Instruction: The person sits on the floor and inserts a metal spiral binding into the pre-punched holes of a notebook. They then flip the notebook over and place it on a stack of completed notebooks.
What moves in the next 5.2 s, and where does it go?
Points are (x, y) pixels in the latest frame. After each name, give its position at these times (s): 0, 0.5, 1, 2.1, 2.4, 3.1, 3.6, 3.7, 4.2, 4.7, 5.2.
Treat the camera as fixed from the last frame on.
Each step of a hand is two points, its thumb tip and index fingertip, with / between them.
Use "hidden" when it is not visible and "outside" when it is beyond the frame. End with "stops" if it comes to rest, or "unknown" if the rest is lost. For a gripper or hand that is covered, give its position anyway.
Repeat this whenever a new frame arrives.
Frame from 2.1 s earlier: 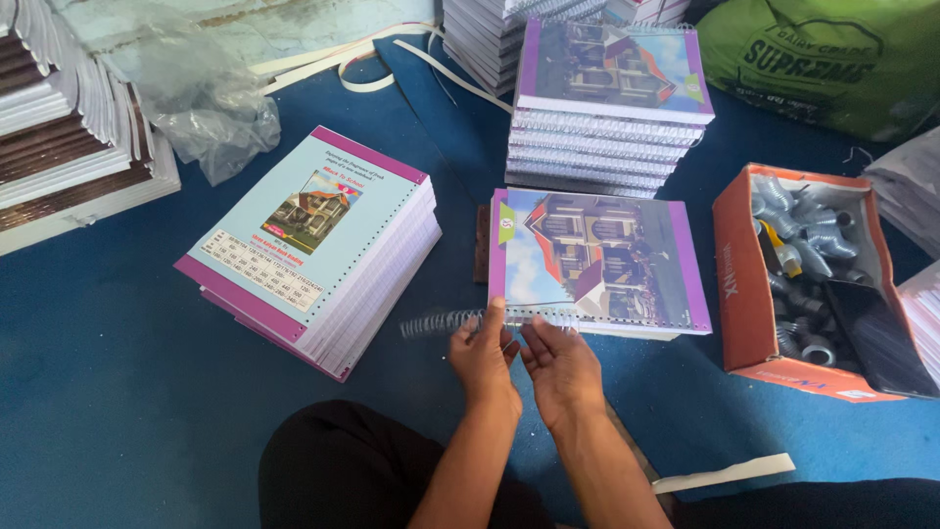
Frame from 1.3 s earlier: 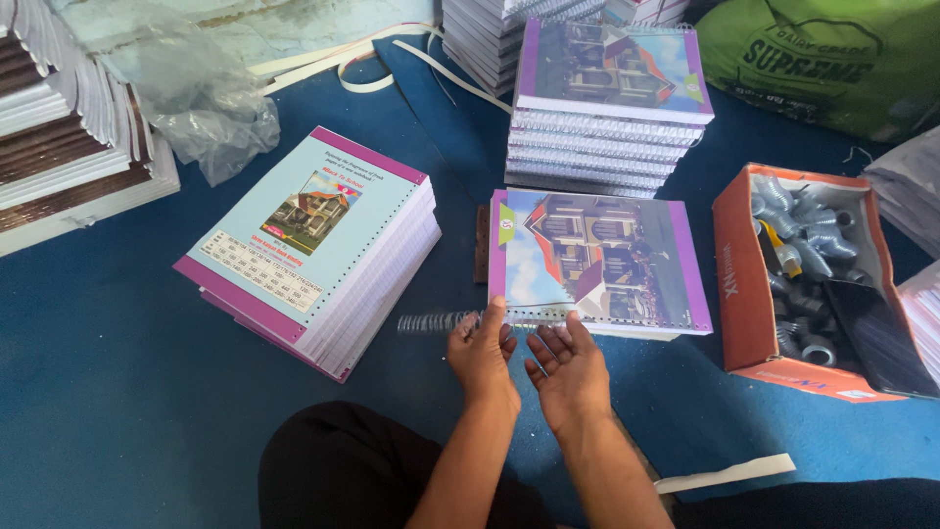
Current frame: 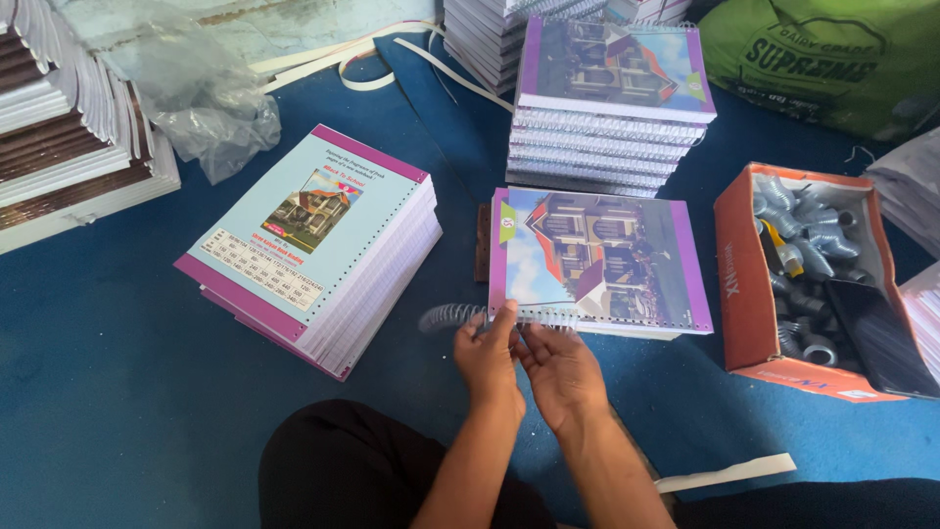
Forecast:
left hand: (511, 304)/(489, 309) (506, 307)/(500, 313) (515, 307)/(519, 316) (500, 294)/(505, 310) (509, 318)/(486, 306) (507, 309)/(508, 314) (514, 312)/(512, 309) (516, 306)/(512, 318) (515, 300)/(515, 322) (496, 308)/(500, 305) (491, 308)/(492, 304)
right hand: (538, 324)/(539, 312) (551, 320)/(541, 317) (560, 305)/(547, 318) (556, 314)/(553, 306) (558, 305)/(548, 319) (567, 315)/(551, 310) (560, 307)/(548, 326) (574, 312)/(556, 319) (605, 320)/(575, 325) (600, 310)/(575, 328) (594, 305)/(569, 326)

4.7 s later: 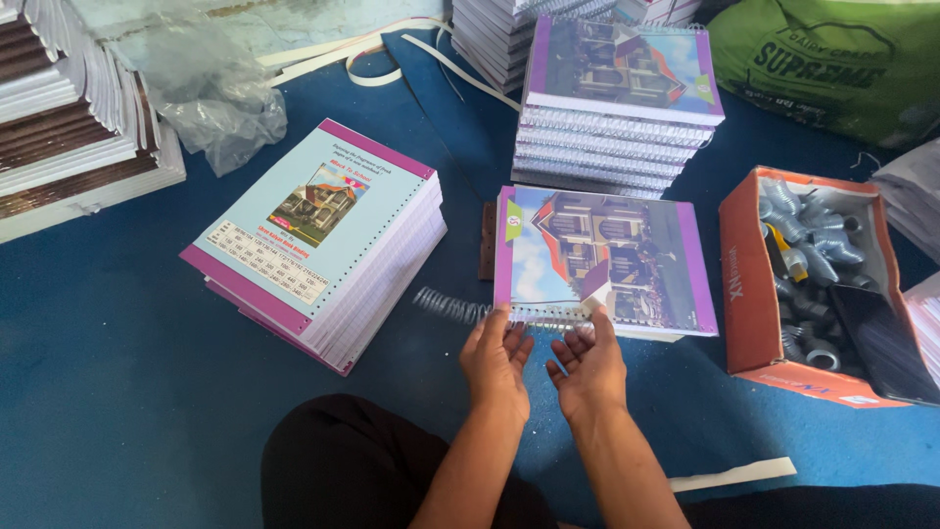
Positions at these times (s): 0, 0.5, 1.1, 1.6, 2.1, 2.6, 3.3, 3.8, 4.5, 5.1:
left hand: (500, 307)/(503, 304) (495, 307)/(496, 304) (501, 309)/(489, 303) (495, 298)/(503, 305) (500, 299)/(492, 309) (508, 299)/(489, 311) (502, 300)/(496, 309) (504, 311)/(482, 303) (501, 307)/(489, 307) (498, 303)/(493, 306)
right hand: (604, 311)/(578, 329) (598, 306)/(572, 326) (569, 311)/(560, 315) (557, 319)/(557, 312) (557, 319)/(554, 317) (613, 319)/(577, 314) (615, 320)/(583, 319) (607, 302)/(580, 331) (606, 319)/(584, 313) (572, 313)/(567, 312)

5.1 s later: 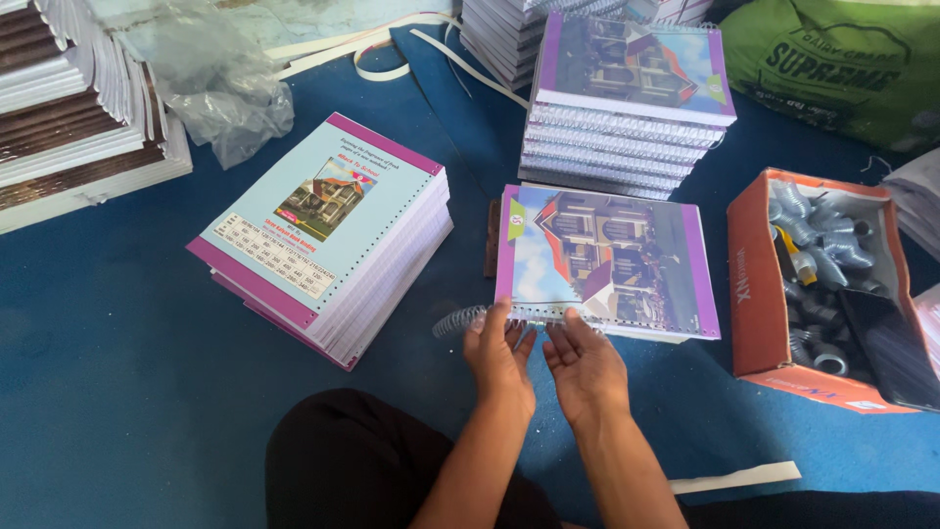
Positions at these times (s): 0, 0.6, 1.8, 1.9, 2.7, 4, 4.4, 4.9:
left hand: (503, 302)/(497, 305) (502, 307)/(482, 306) (512, 303)/(493, 310) (515, 303)/(497, 309) (520, 305)/(493, 315) (521, 308)/(494, 311) (509, 305)/(484, 305) (505, 304)/(488, 309)
right hand: (576, 314)/(571, 312) (568, 309)/(561, 314) (622, 321)/(589, 324) (620, 316)/(591, 316) (590, 316)/(578, 309) (584, 313)/(572, 312) (593, 311)/(575, 321) (630, 312)/(594, 329)

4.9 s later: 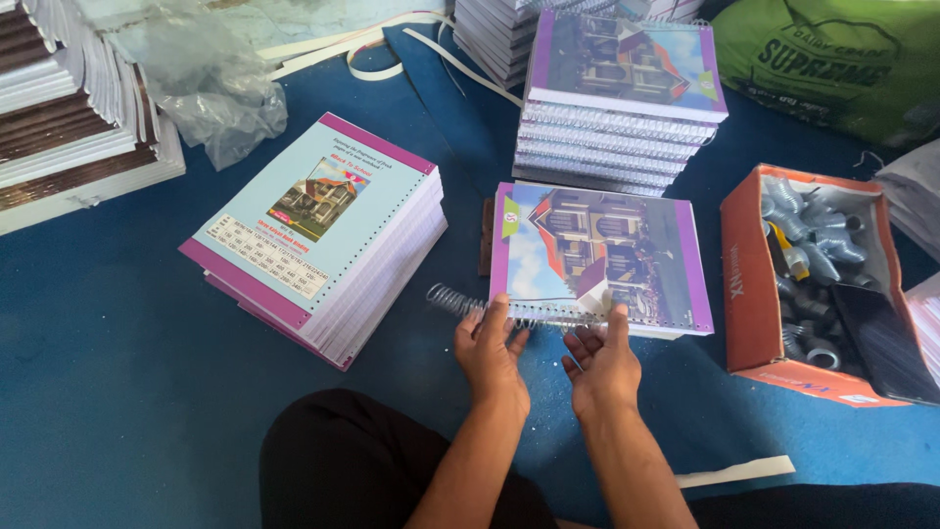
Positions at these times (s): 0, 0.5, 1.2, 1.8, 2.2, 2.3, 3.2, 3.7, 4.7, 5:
left hand: (501, 302)/(483, 308) (506, 302)/(490, 304) (524, 310)/(483, 312) (498, 300)/(494, 306) (508, 299)/(494, 307) (506, 299)/(492, 308) (511, 311)/(488, 308) (510, 300)/(489, 308) stops
right hand: (625, 309)/(590, 326) (580, 314)/(577, 308) (575, 313)/(571, 309) (592, 314)/(583, 315) (634, 321)/(598, 318) (631, 317)/(600, 321) (629, 315)/(608, 316) (599, 315)/(593, 308) (572, 313)/(571, 311) (580, 314)/(575, 310)

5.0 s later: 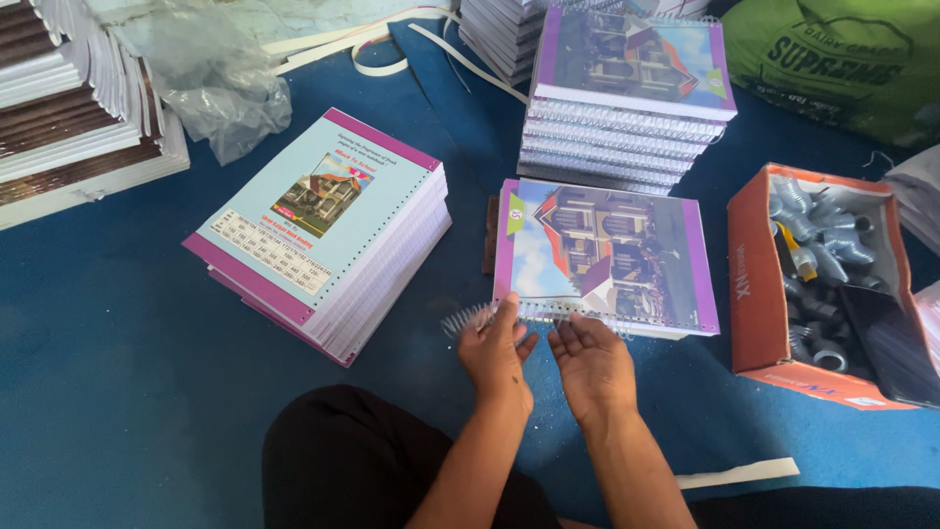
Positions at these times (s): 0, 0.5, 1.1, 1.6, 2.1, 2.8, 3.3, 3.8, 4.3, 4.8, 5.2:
left hand: (512, 298)/(502, 304) (511, 295)/(513, 308) (532, 299)/(497, 298) (520, 314)/(513, 303) (512, 311)/(497, 295) (528, 303)/(502, 302) (514, 300)/(486, 306) stops
right hand: (582, 312)/(577, 307) (599, 314)/(586, 309) (643, 319)/(615, 322) (637, 308)/(609, 324) (640, 298)/(602, 323) (578, 317)/(571, 309) (571, 311)/(573, 302) (593, 311)/(585, 307) (606, 321)/(597, 320) (645, 328)/(606, 317) (645, 327)/(617, 317)

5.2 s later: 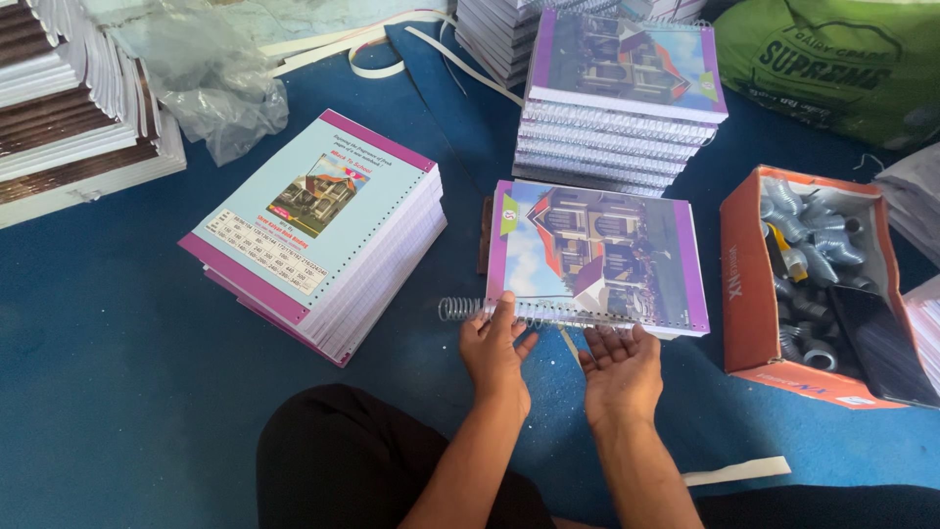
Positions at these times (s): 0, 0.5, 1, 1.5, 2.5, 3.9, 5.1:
right hand: (644, 329)/(615, 319) (642, 320)/(621, 325) (621, 306)/(589, 315) (579, 313)/(576, 307) (563, 313)/(558, 309) (638, 317)/(614, 319) (643, 318)/(610, 318)

